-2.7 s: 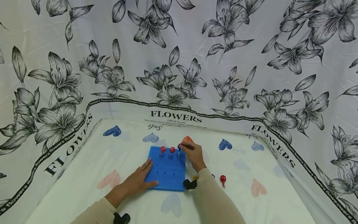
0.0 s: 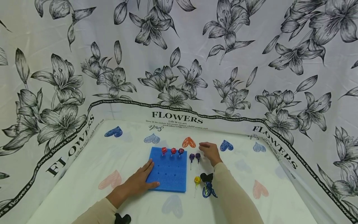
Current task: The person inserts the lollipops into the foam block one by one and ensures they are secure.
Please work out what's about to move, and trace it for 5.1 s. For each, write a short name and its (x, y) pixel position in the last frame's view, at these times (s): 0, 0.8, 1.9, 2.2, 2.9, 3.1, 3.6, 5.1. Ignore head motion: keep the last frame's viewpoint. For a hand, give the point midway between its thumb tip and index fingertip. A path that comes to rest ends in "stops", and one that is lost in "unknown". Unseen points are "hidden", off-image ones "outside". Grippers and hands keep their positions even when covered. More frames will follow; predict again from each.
purple lollipop: (197, 156) (197, 156) (197, 156) (198, 156) (202, 148) (203, 143) (201, 135) (175, 139)
right hand: (196, 146) (193, 152) (195, 153) (193, 155) (197, 146) (199, 141) (199, 134) (172, 139)

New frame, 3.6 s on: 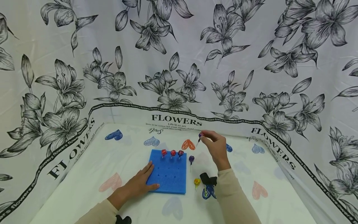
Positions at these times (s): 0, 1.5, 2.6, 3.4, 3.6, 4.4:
purple lollipop: (200, 136) (174, 139) (161, 157) (160, 161) stops
right hand: (198, 135) (171, 140) (156, 156) (153, 162) (154, 162) (173, 141)

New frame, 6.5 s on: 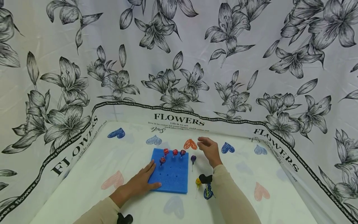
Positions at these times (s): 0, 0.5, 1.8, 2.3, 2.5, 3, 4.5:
purple lollipop: (194, 159) (194, 159) (193, 159) (196, 154) (198, 151) (197, 142) (174, 155)
right hand: (194, 141) (191, 148) (188, 156) (192, 151) (193, 148) (192, 142) (171, 154)

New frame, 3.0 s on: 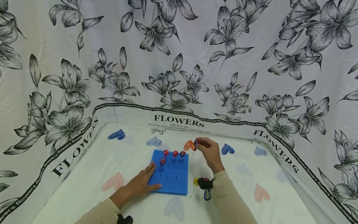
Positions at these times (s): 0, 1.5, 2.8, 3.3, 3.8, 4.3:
purple lollipop: (196, 142) (174, 156) (171, 162) stops
right hand: (192, 143) (171, 155) (166, 162) (173, 155) (191, 151) (218, 158)

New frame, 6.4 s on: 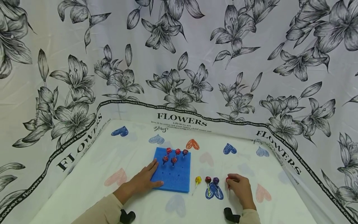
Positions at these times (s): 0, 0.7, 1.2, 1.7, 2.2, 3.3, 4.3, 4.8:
red lollipop: (228, 180) (230, 160) (218, 146) (205, 143) (192, 149) (186, 160) stops
right hand: (225, 178) (227, 158) (216, 145) (202, 141) (188, 148) (181, 158) (180, 160) (189, 152)

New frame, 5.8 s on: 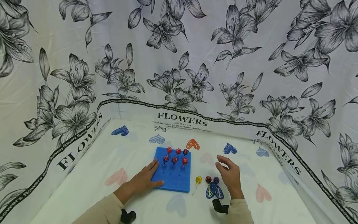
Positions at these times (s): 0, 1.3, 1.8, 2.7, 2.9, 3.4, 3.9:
purple lollipop: (216, 180) (216, 179) (220, 167) (203, 149) (195, 148) (183, 149) (170, 156)
right hand: (213, 161) (210, 178) (218, 165) (202, 149) (194, 148) (181, 149) (167, 157)

